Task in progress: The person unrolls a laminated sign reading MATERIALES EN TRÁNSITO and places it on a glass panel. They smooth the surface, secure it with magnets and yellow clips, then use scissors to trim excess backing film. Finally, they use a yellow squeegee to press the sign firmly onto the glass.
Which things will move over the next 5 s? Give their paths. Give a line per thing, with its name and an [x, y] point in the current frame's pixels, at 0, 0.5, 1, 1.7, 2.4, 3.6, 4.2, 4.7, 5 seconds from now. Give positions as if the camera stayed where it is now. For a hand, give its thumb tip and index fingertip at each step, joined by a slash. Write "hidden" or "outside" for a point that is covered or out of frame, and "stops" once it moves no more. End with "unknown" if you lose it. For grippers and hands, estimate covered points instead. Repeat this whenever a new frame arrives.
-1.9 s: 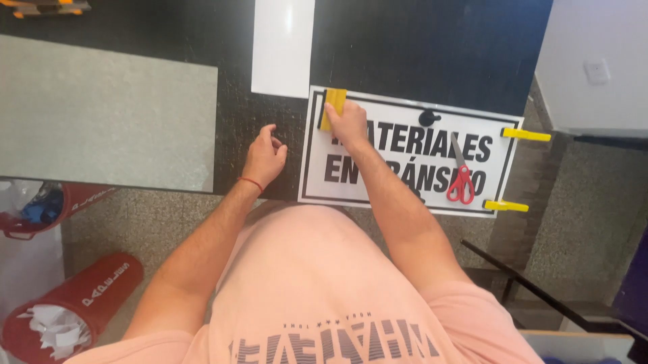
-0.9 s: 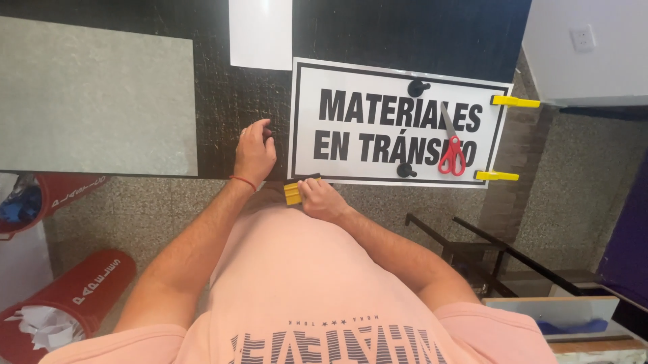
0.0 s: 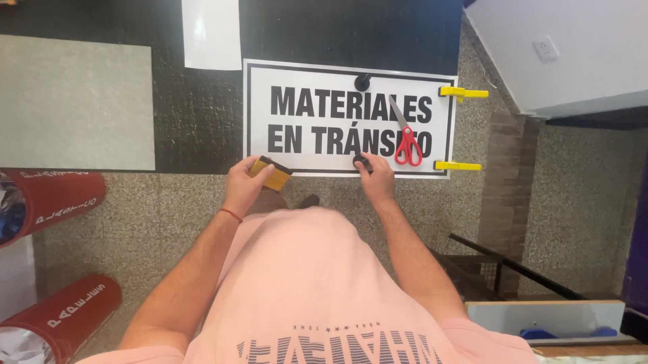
yellow squeegee: [271, 174] [252, 156] [214, 145] [209, 140] [226, 131] [279, 146] [296, 154] [279, 144] [237, 171]
black magnet with knob: [360, 161] [355, 141] [251, 66] [286, 71] [343, 29] [340, 35] stops
yellow spring clamp: [457, 166] [457, 166] [457, 166] [457, 166] [457, 166] [457, 166] [443, 170] [466, 199] [409, 209]
left hand: [271, 166]/[269, 161] [256, 149]/[249, 142] [221, 136]/[216, 133] [222, 121]/[215, 128] [227, 123]/[217, 116] [294, 142]/[271, 119] [314, 174]/[280, 117] [298, 135]/[272, 127] [243, 141]/[242, 136]
right hand: [355, 163]/[364, 151] [350, 137]/[351, 134] [249, 65]/[248, 58] [277, 63]/[281, 58] [345, 34]/[354, 18] [450, 86]/[458, 79] [451, 182]/[443, 172] [470, 209]/[470, 201] [410, 222]/[413, 217]

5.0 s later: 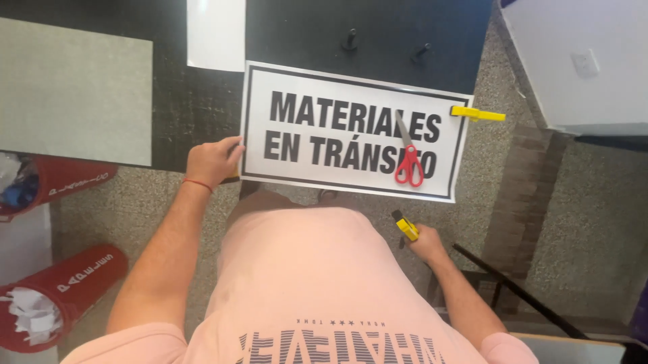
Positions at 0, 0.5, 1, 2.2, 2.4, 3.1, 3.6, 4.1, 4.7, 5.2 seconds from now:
yellow squeegee: [232, 178] [217, 178] [216, 180] [276, 183] [313, 187] [362, 154] [410, 114] [409, 114] [417, 118] [413, 121]
yellow spring clamp: [407, 227] [272, 205] [262, 179] [260, 186] stops
yellow spring clamp: [478, 114] [478, 114] [478, 114] [478, 114] [478, 114] [478, 114] [461, 120] [462, 124] [448, 106] [491, 103]
red-handled scissors: [409, 153] [409, 153] [409, 153] [409, 153] [406, 149] [467, 63] [469, 52] stops
MATERIALES EN TRÁNSITO sign: [352, 132] [352, 132] [352, 132] [352, 132] [352, 132] [352, 132] [352, 132] [352, 132] [366, 130] [372, 134]
left hand: [240, 149]/[240, 143] [235, 173]/[240, 139] [235, 174]/[239, 141] [300, 184]/[279, 162] [331, 187]/[316, 165] [405, 156]/[400, 158] [446, 119]/[455, 96] [442, 126]/[453, 103] [466, 114]/[461, 112] [469, 108]/[462, 106]
right hand: [406, 240]/[410, 235] [264, 217]/[272, 217] [253, 190]/[259, 196] [391, 175]/[415, 164] [395, 158]/[416, 146] [459, 68]/[469, 61] [473, 136]/[465, 115] [466, 134]/[466, 123] [457, 121]/[453, 113] [480, 129]/[475, 123]

